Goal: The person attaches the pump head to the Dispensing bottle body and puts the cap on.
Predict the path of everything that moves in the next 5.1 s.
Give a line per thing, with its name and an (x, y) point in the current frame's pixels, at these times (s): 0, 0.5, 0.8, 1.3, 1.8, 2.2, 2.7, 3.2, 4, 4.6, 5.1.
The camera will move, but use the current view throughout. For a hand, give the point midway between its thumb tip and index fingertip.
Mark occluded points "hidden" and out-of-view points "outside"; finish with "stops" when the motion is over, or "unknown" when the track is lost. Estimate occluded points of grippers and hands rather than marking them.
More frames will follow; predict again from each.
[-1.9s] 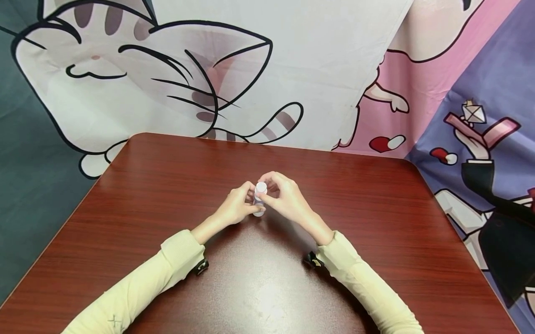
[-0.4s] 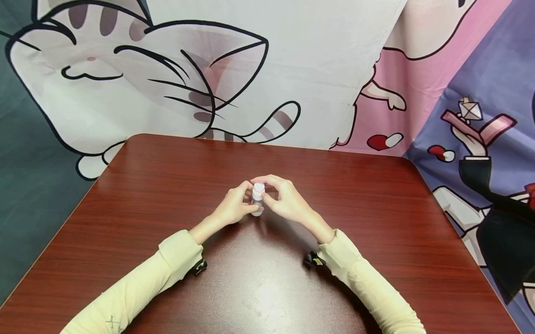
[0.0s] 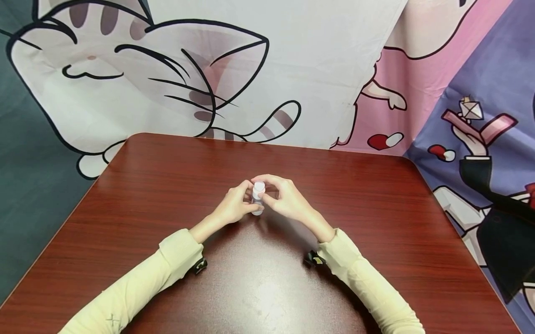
right hand: (255, 188) (253, 189) (253, 190) (255, 190) (255, 190) (255, 190) (254, 190) (255, 190) (260, 193) (270, 190) (278, 185)

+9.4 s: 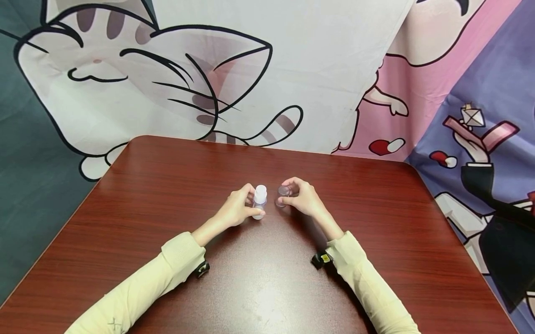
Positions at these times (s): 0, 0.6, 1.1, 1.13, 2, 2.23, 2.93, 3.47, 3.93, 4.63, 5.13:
clear plastic cap: (283, 195) (280, 195) (279, 193) (279, 193) (277, 191) (277, 190) (276, 186) (277, 185) (277, 183) (275, 179) (271, 179)
right hand: (280, 194) (278, 191) (276, 189) (276, 188) (274, 188) (274, 188) (274, 182) (274, 180) (275, 178) (270, 177) (266, 178)

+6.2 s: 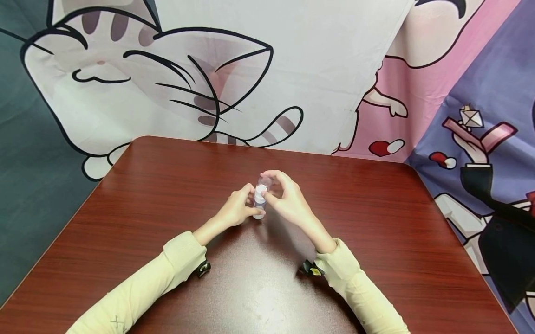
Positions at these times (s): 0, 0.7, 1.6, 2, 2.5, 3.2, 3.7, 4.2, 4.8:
right hand: (262, 184) (259, 187) (259, 189) (258, 191) stops

